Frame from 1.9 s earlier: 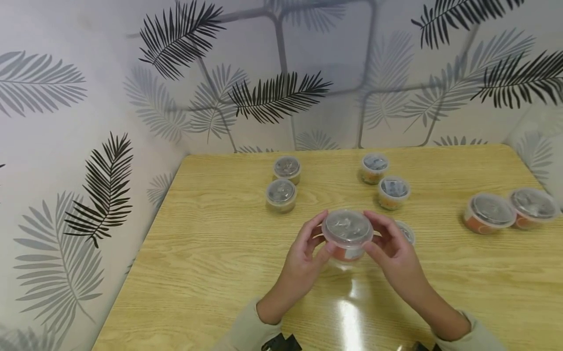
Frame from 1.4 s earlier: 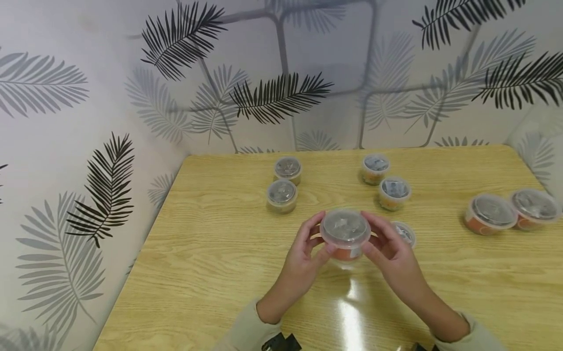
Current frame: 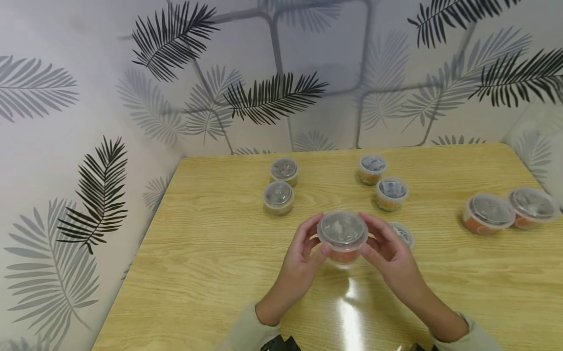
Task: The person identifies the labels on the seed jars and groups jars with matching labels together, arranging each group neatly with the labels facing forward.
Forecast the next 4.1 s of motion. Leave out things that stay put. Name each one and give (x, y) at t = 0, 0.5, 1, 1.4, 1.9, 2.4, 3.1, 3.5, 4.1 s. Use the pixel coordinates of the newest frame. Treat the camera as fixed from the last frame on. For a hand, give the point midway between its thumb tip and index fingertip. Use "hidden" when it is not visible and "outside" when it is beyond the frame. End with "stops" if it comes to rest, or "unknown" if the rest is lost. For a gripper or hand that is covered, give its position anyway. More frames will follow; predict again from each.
large seed jar with orange label: (343, 236) (342, 242) (344, 238) (344, 239) (343, 244) (344, 239) (347, 245) (348, 242) (360, 240)
left hand: (325, 226) (329, 231) (322, 226) (325, 228) (327, 230) (322, 226) (331, 232) (331, 230) (341, 230)

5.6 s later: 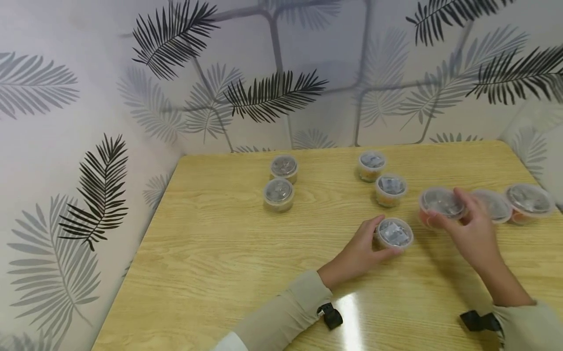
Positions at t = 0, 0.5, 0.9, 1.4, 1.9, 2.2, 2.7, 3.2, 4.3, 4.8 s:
small seed jar with yellow label: (393, 236) (392, 236) (390, 237) (386, 237) (377, 231) (373, 235) (373, 237) (373, 237) (373, 238) (371, 233)
left hand: (384, 226) (383, 227) (381, 228) (378, 227) (369, 222) (366, 225) (367, 226) (362, 223) (361, 222) (353, 218)
right hand: (433, 198) (433, 202) (434, 203) (436, 207) (393, 219) (379, 226) (378, 228) (382, 224) (376, 227) (381, 224)

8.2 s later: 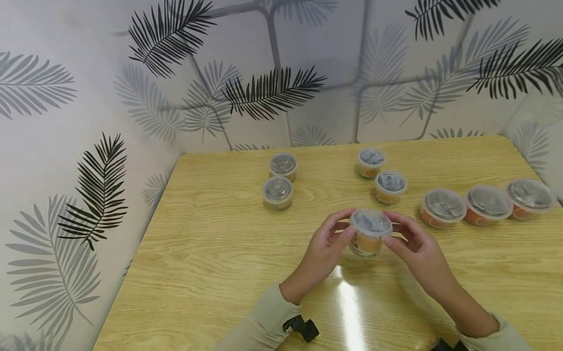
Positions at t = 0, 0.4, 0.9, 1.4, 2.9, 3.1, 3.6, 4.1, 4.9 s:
small seed jar with yellow label: (369, 232) (371, 235) (369, 233) (368, 232) (341, 214) (341, 215) (342, 215) (340, 220) (340, 220)
left hand: (350, 216) (356, 219) (352, 218) (353, 218) (333, 206) (333, 206) (335, 206) (336, 195) (362, 181)
right hand: (378, 222) (375, 224) (377, 223) (375, 223) (344, 210) (344, 210) (344, 210) (362, 195) (375, 179)

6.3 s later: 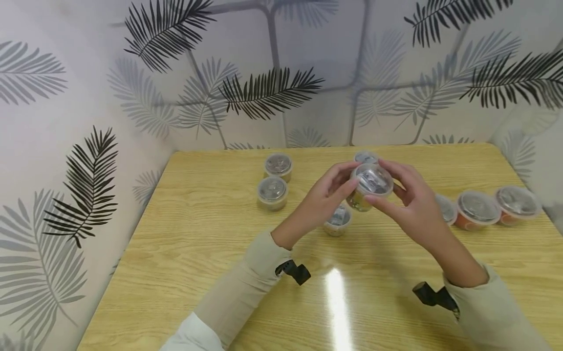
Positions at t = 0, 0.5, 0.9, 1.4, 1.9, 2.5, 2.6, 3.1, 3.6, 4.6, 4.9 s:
small seed jar with yellow label: (369, 186) (366, 191) (360, 189) (357, 194) (354, 192) (356, 198) (357, 199) (355, 201) (353, 199) (352, 200) (348, 202)
left hand: (353, 173) (347, 177) (342, 177) (342, 181) (333, 178) (340, 184) (341, 186) (339, 187) (331, 186) stops
right hand: (367, 180) (366, 184) (369, 185) (361, 187) (364, 187) (361, 190) (361, 190) (360, 191) (363, 191) (362, 193) (360, 194)

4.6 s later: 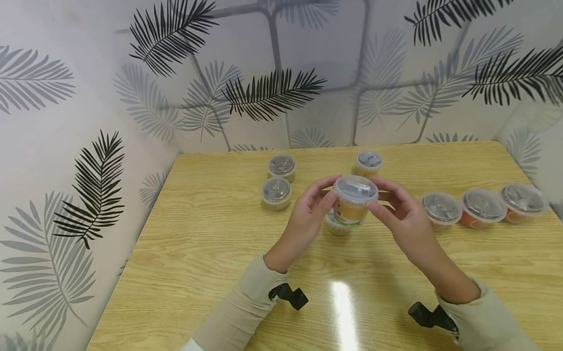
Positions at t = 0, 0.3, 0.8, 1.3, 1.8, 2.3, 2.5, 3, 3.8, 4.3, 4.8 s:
small seed jar with yellow label: (355, 199) (351, 201) (357, 203) (369, 199) (373, 201) (375, 202) (373, 205) (371, 210) (372, 214) stops
left hand: (335, 185) (336, 186) (344, 190) (354, 191) (362, 191) (366, 194) (365, 198) (362, 203) (362, 207) (360, 200) (353, 174)
right hand: (364, 191) (363, 193) (364, 193) (375, 191) (376, 191) (377, 193) (374, 196) (371, 201) (372, 205) (373, 199) (375, 175)

